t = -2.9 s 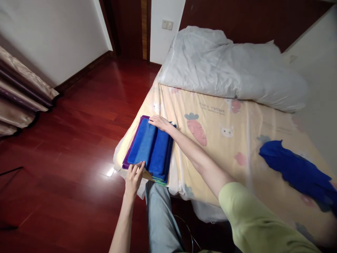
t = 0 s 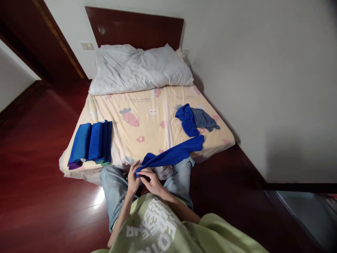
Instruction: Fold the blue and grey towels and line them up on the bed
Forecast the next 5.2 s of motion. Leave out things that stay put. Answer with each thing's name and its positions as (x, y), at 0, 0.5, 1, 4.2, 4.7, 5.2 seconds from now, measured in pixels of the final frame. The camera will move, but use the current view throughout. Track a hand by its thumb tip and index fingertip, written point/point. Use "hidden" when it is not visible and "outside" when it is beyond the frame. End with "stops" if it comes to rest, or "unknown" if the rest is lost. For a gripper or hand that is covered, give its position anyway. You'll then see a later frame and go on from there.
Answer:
blue towel with white tag: (171, 155) (157, 165) (161, 161) (154, 125) (156, 132) (150, 111)
left hand: (141, 172)/(143, 167) (124, 169)/(131, 173) (125, 175)/(126, 182) (69, 118)/(72, 119) (96, 117)/(94, 119) (89, 109)/(91, 115)
right hand: (142, 177)/(136, 173) (161, 169)/(158, 164) (142, 167)/(138, 159) unknown

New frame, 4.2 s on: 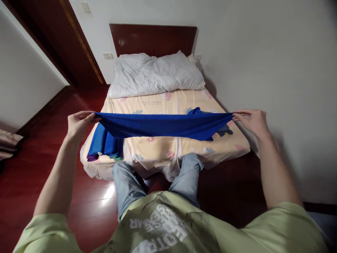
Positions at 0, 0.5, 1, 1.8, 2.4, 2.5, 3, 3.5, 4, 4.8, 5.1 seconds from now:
blue towel with white tag: (164, 125) (165, 130) (161, 111) (161, 142) (161, 143) (162, 143) (162, 144) (165, 142) (164, 140) stops
crumpled blue towel: (196, 111) (196, 111) (196, 111) (196, 111) (199, 116) (200, 117) (201, 121) stops
left hand: (95, 113)/(97, 115) (114, 115)/(112, 117) (109, 108)/(110, 114) (130, 154)/(129, 155) (143, 152)/(142, 146) (142, 151)/(141, 147) (129, 132)/(130, 130) (131, 129)/(131, 130) (140, 132)/(136, 128) (134, 151)/(132, 144) (136, 159)/(132, 151)

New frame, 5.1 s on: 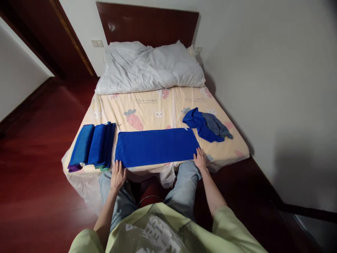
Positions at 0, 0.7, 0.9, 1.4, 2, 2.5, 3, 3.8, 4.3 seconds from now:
blue towel with white tag: (157, 147) (157, 147) (157, 147) (158, 147) (159, 146) (160, 145) (160, 146) (160, 144) (160, 137)
left hand: (126, 168)/(121, 159) (118, 193)/(122, 191) (119, 194)/(123, 192) (120, 194)/(123, 192) (134, 178)/(136, 176) (157, 131)/(158, 130) (159, 131)/(159, 131) (157, 125)/(159, 124) (148, 106)/(145, 107)
right hand: (194, 153)/(195, 148) (162, 168)/(163, 168) (161, 166)/(161, 165) (160, 160)/(159, 158) (161, 160)/(160, 158) (161, 161)/(159, 158) (161, 161)/(160, 159) (163, 159)/(161, 159) (186, 142)/(183, 148)

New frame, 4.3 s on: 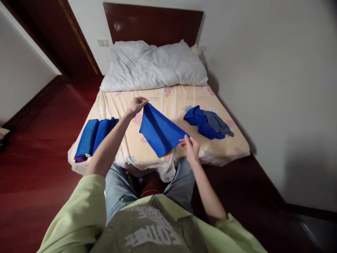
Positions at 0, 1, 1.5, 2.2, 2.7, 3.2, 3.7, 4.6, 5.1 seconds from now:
blue towel with white tag: (161, 131) (149, 120) (151, 143) (151, 106) (150, 142) (150, 144) stops
left hand: (149, 101)/(147, 102) (107, 91)/(106, 91) (113, 118)/(113, 118) (116, 107)/(117, 104) (134, 158)/(133, 159) (132, 161)/(131, 163) (131, 162)/(131, 164) (138, 129)/(139, 128) (138, 128)/(138, 128)
right hand: (185, 135)/(182, 141) (187, 101)/(191, 112) (189, 119)/(193, 126) (180, 105)/(181, 110) (165, 155)/(168, 160) (169, 159)/(171, 162) (169, 162)/(170, 164) (161, 128)/(160, 126) (163, 128)/(164, 126)

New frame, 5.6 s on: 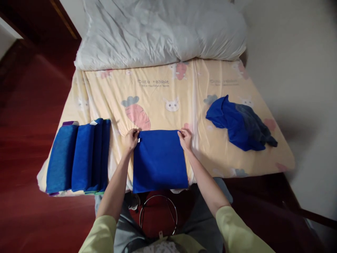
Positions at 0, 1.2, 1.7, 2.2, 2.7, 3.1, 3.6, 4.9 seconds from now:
blue towel with white tag: (160, 160) (159, 151) (159, 142) (158, 141) (158, 144) (157, 142) (157, 142) (158, 153)
left hand: (138, 131)/(139, 132) (137, 126)/(135, 127) (138, 118)/(135, 119) (156, 138)/(154, 128) (146, 166)/(147, 155) (144, 167)/(145, 155) (139, 180)/(146, 168) (132, 193)/(140, 182)
right hand: (179, 131)/(179, 131) (176, 122)/(178, 124) (177, 114)/(176, 114) (161, 134)/(162, 125) (169, 156)/(169, 145) (172, 160)/(171, 149) (180, 174)/(179, 164) (187, 181)/(180, 173)

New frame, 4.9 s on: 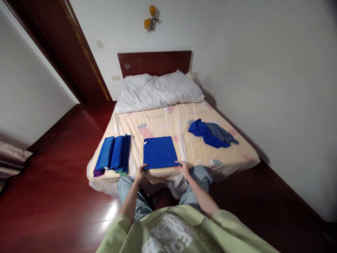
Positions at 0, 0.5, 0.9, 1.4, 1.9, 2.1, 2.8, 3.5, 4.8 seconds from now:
blue towel with white tag: (160, 153) (160, 151) (160, 154) (160, 154) (160, 154) (160, 153) (160, 154) (160, 153) (160, 160)
left hand: (145, 169)/(149, 165) (143, 162)/(146, 163) (144, 162)/(145, 165) (145, 163)/(145, 165) (144, 163)/(144, 165) (144, 163)/(144, 165) (145, 163)/(145, 165) (146, 168)/(150, 164) (141, 177)/(147, 170)
right hand: (179, 166)/(175, 162) (178, 157)/(177, 160) (177, 157)/(176, 160) (177, 158)/(176, 160) (177, 159)/(177, 161) (177, 159)/(177, 161) (177, 160)/(177, 161) (176, 167)/(171, 161) (180, 170)/(174, 166)

